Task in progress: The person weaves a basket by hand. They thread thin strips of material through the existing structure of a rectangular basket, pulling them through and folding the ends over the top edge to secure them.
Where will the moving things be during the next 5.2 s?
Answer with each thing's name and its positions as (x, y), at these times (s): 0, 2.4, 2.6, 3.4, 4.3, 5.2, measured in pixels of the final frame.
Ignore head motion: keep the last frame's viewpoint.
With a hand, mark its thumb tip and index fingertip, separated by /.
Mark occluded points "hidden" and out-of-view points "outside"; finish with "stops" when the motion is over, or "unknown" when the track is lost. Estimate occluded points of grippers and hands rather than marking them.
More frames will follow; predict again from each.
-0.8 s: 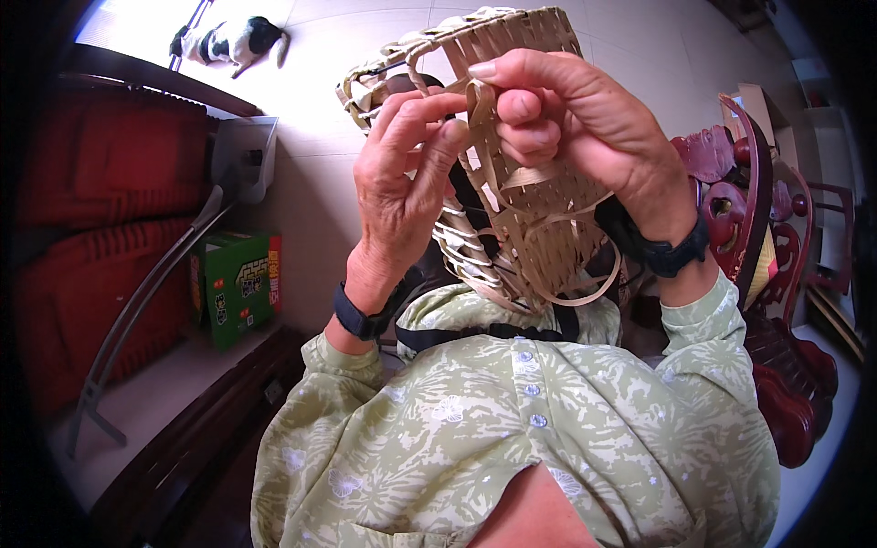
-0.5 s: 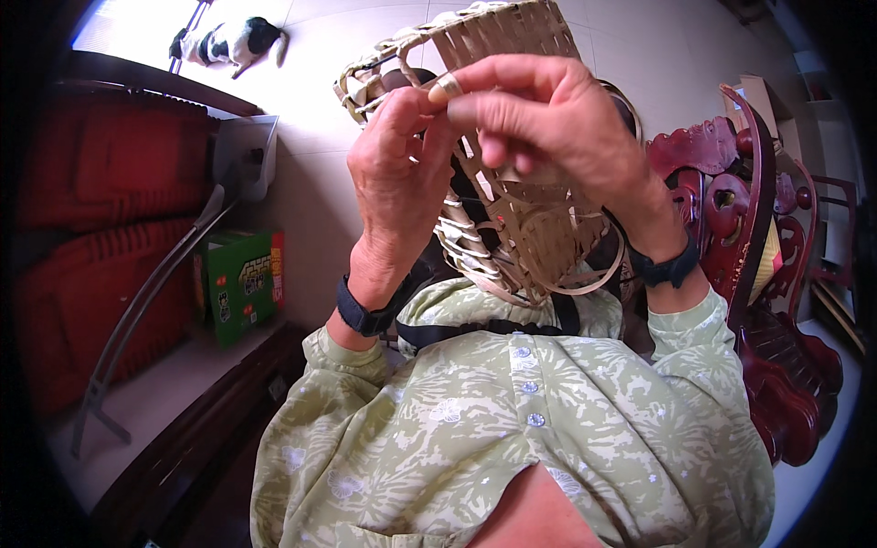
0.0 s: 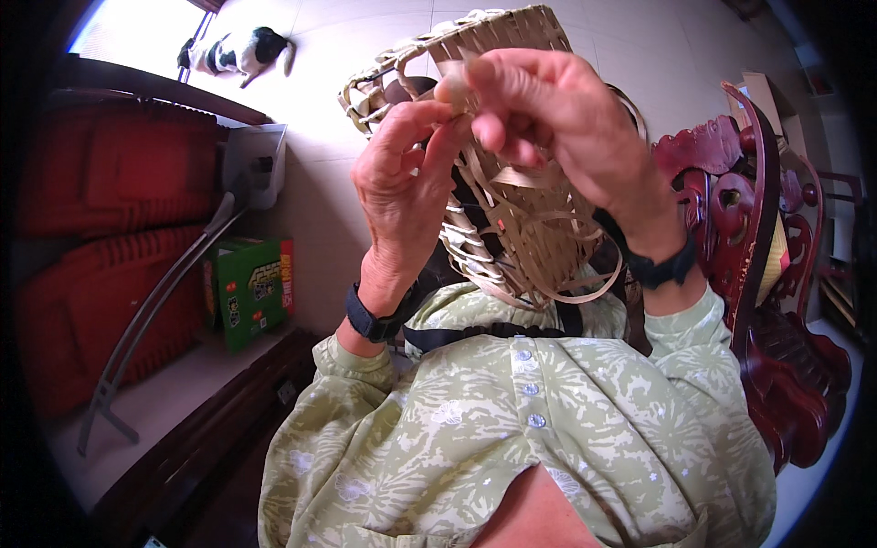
woven rectangular basket: (496, 171) (523, 164) (519, 150) (505, 157) (504, 165) (512, 160)
long thin tan weaving strip: (459, 90) (621, 83) (535, 89) (478, 94) (479, 86) (477, 79)
left hand: (459, 130)/(454, 112) (452, 92)/(449, 84) (442, 91)/(439, 87) (410, 94)/(396, 78) (398, 76)/(390, 64) (398, 66)/(399, 30)

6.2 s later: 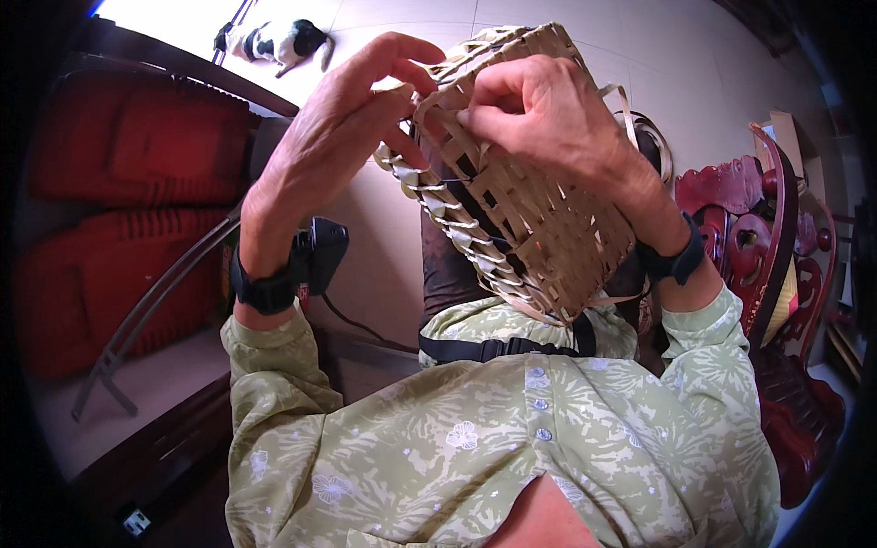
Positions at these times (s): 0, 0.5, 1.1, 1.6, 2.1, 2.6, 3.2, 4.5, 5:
woven rectangular basket: (514, 185) (518, 185) (553, 135) (559, 142) (570, 163) (582, 188) (573, 195) stops
long thin tan weaving strip: (459, 121) (495, 137) (524, 125) (586, 183) (597, 151) (633, 203) (551, 260) (486, 289) (547, 258)
left hand: (409, 101)/(440, 65) (413, 115)/(435, 82) (500, 130)/(481, 93) (573, 203)/(561, 191) (550, 262)/(539, 255) (556, 291)/(545, 272) (533, 267)/(533, 258) (435, 309)/(433, 323) (529, 262)/(524, 284)
right hand: (474, 113)/(488, 115) (440, 58)/(455, 61) (499, 69)/(499, 64) (571, 140)/(603, 140) (540, 230)/(550, 224) (524, 240)/(535, 235) (555, 291)/(570, 267) (547, 250)/(508, 276) (470, 345)/(475, 364)

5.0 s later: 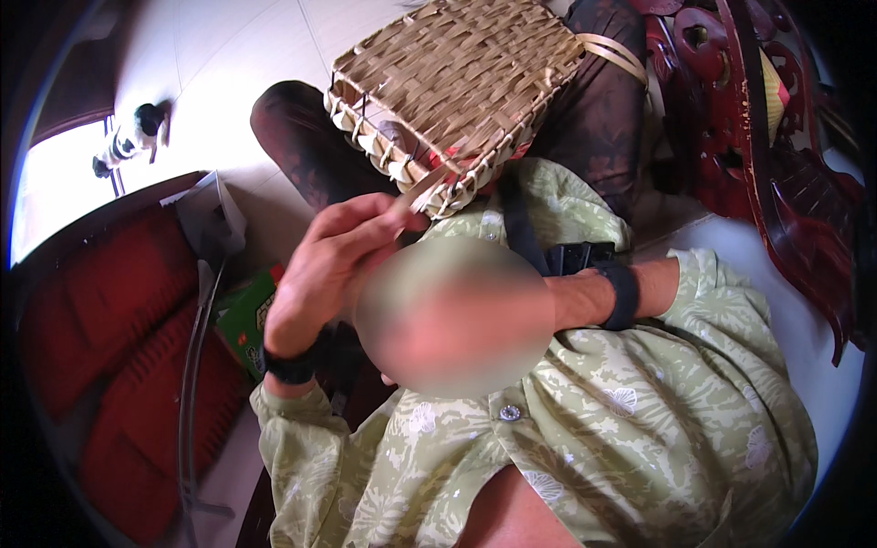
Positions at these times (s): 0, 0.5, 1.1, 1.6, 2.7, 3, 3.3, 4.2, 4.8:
woven rectangular basket: (449, 89) (449, 89) (460, 75) (452, 74) (485, 71) (493, 70) (484, 73) (493, 81) (493, 72)
long thin tan weaving strip: (425, 189) (436, 186) (463, 163) (453, 166) (454, 166) (455, 181) (431, 195) (430, 174) (366, 202)
left hand: (398, 213)/(413, 237) (392, 224)/(407, 241) (437, 177)/(444, 195) (433, 148)/(441, 164) (425, 171)/(428, 187) (427, 185)/(428, 193) (398, 222)/(399, 228) (404, 175)/(372, 145) (401, 217)/(403, 213)
right hand: (380, 347)/(415, 349) (411, 198)/(410, 236) (612, 48)/(627, 29) (589, 57)/(608, 41) (631, 40)/(623, 35) (635, 29)/(618, 16) (626, 25)/(616, 8) (624, 16)/(614, 5) (625, 14)/(615, 7)

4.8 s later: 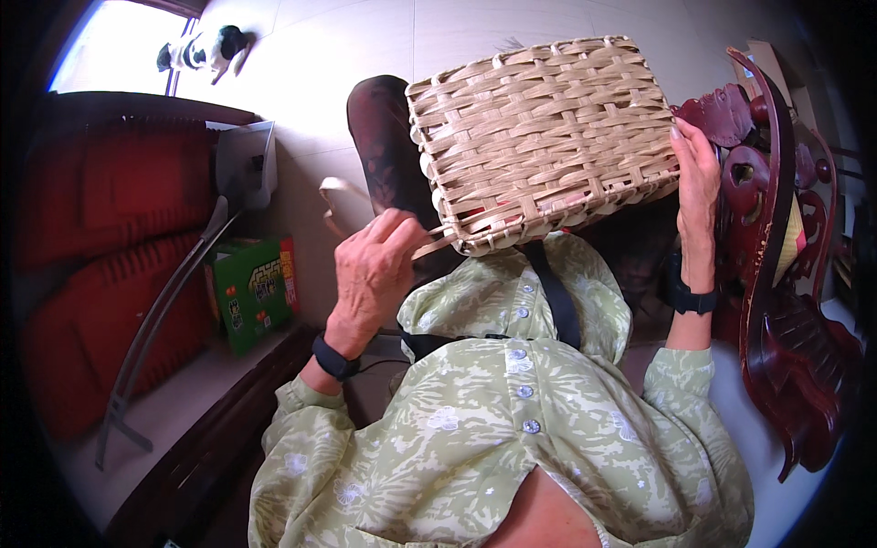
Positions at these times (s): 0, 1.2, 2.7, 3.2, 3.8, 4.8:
long thin tan weaving strip: (384, 219) (409, 235) (409, 235) (422, 231) (413, 227) (351, 214)
left hand: (409, 242)/(412, 240) (420, 127)/(424, 149) (423, 176)/(430, 191) (432, 236)/(428, 227) (410, 220)/(403, 211) (427, 218)/(425, 194)

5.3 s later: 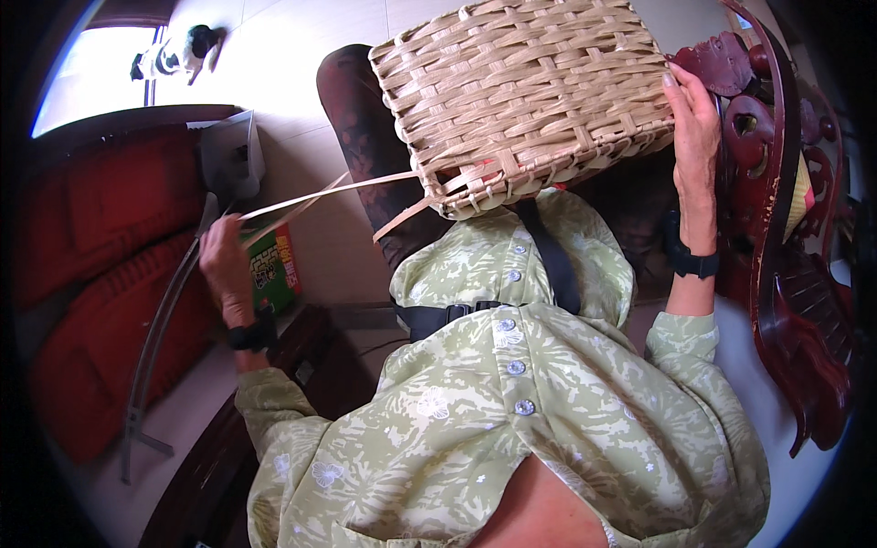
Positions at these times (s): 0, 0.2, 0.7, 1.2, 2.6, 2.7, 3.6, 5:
long thin tan weaving strip: (322, 193) (321, 198) (335, 199) (413, 193) (359, 121) (312, 154) (319, 221) (390, 195)
left hand: (240, 225)/(243, 221) (249, 234)/(241, 216) (268, 224)/(272, 220) (414, 193)/(409, 186) (419, 193)/(413, 161) (413, 183)/(411, 165) (239, 225)/(236, 217) (379, 197)/(388, 203)
right hand: (667, 75)/(662, 62) (664, 71)/(660, 59) (669, 81)/(666, 69) (665, 71)/(662, 59) (664, 77)/(661, 63) (664, 78)/(662, 64) (665, 73)/(661, 59) (664, 99)/(659, 83)

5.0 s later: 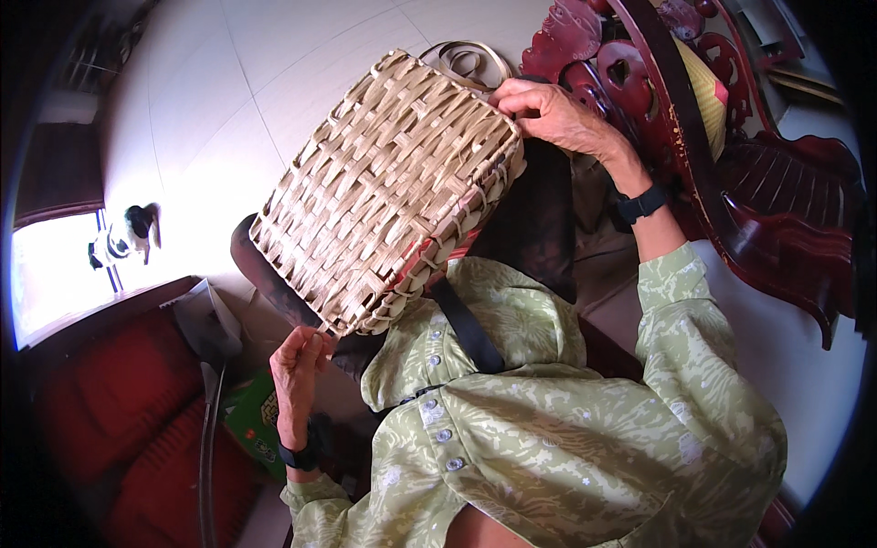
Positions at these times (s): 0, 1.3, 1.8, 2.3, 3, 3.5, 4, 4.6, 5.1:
long thin tan weaving strip: (323, 330) (323, 323) (322, 324) (323, 330) (288, 366) (277, 331) (290, 364) (331, 328) (303, 359)
left hand: (316, 335)/(325, 337) (326, 331)/(330, 317) (327, 330)/(332, 338) (333, 334)/(339, 323) (242, 420)/(244, 416) (324, 331)/(318, 315) (228, 423)/(223, 419) (333, 335)/(330, 337) (213, 404)/(205, 389)
right hand: (509, 125)/(498, 112) (709, 15)/(714, 27) (543, 82)/(536, 81) unknown

